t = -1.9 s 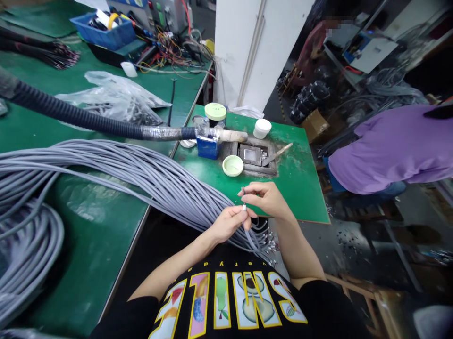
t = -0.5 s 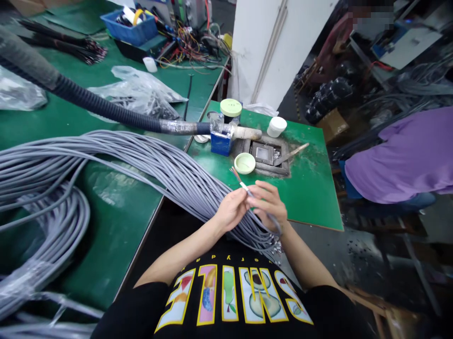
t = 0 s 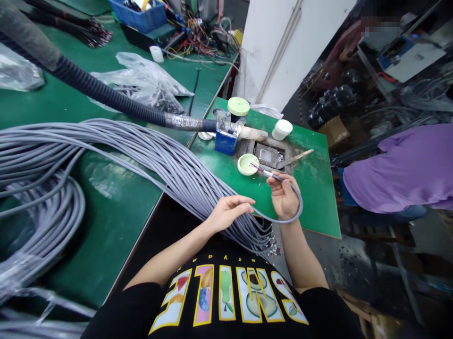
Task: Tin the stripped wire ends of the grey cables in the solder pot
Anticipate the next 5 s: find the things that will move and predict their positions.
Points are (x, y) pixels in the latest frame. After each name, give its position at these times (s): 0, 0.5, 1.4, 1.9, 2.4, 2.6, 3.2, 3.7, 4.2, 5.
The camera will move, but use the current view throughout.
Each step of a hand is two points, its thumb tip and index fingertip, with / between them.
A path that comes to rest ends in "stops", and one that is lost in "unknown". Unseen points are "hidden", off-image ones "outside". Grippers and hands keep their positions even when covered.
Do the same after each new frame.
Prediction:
single grey cable with stripped wire ends: (299, 198) (301, 188) (291, 184) (297, 172) (291, 168) (292, 167) (296, 229) (283, 220) (281, 226) (279, 224)
left hand: (251, 205)/(255, 203) (236, 194)/(240, 191) (235, 194)/(238, 192) (235, 193)/(238, 191) (234, 192)/(238, 190) (234, 192)/(238, 190) (269, 211)/(277, 207) (280, 213)/(281, 220) (278, 215)/(270, 217) (271, 208)/(268, 207)
right hand: (283, 180)/(280, 177) (275, 160)/(271, 159) (261, 159)/(258, 161) (285, 138)/(284, 141) (281, 141)/(280, 143) (283, 141)/(281, 143) (283, 212)/(282, 206) (285, 225)/(281, 220) (274, 225)/(271, 229) (274, 225)/(270, 226)

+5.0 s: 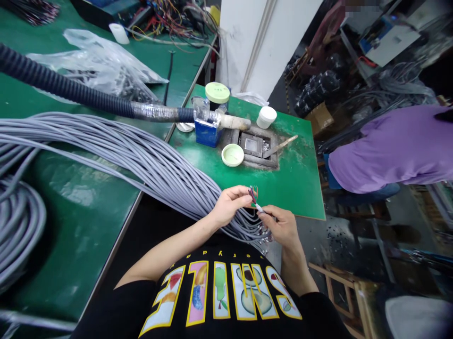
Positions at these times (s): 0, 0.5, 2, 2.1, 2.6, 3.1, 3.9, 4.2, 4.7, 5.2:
single grey cable with stripped wire ends: (264, 213) (261, 204) (262, 196) (261, 194) (282, 187) (279, 178) (277, 176) (282, 178) (279, 178) (280, 200)
left hand: (253, 198)/(252, 197) (258, 195)/(254, 196) (252, 190)/(249, 192) (253, 190)/(250, 192) (243, 186)/(244, 185) stops
right hand: (260, 214)/(256, 216) (258, 200)/(258, 186) (254, 190)/(254, 195) (255, 188)/(255, 193) (265, 150)/(268, 156) (260, 146)/(261, 149) (259, 145)/(258, 147) (262, 145)/(265, 151) (257, 144)/(260, 149) (261, 165)/(260, 151)

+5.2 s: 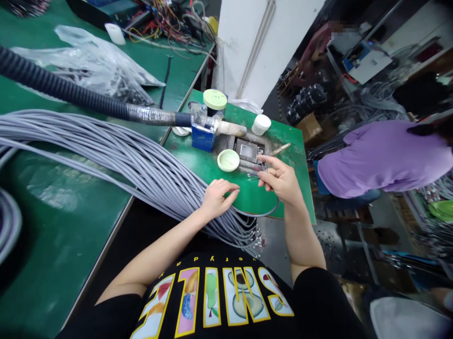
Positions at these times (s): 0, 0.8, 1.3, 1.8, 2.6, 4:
single grey cable with stripped wire ends: (275, 205) (262, 196) (261, 207) (260, 212) (258, 213) (251, 216)
left hand: (238, 191)/(239, 191) (264, 199)/(265, 197) (257, 198)/(256, 205) (258, 200)/(255, 211) (258, 202)/(253, 212) (247, 200)/(251, 209)
right hand: (257, 172)/(256, 158) (257, 180)/(248, 172) (256, 207)/(255, 211) (256, 211)/(259, 222) (254, 212)/(256, 224) (247, 217)/(246, 222)

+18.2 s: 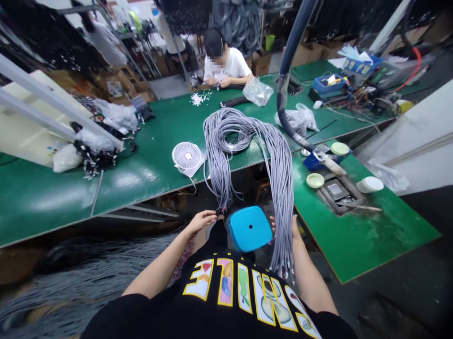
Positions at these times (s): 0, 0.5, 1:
bundle of long grey cables: (268, 137) (265, 131) (262, 129)
left hand: (217, 216)/(216, 212) (219, 155)/(219, 154) unknown
right hand: (292, 212)/(275, 217) (273, 210)/(266, 209) (251, 208)/(244, 202)

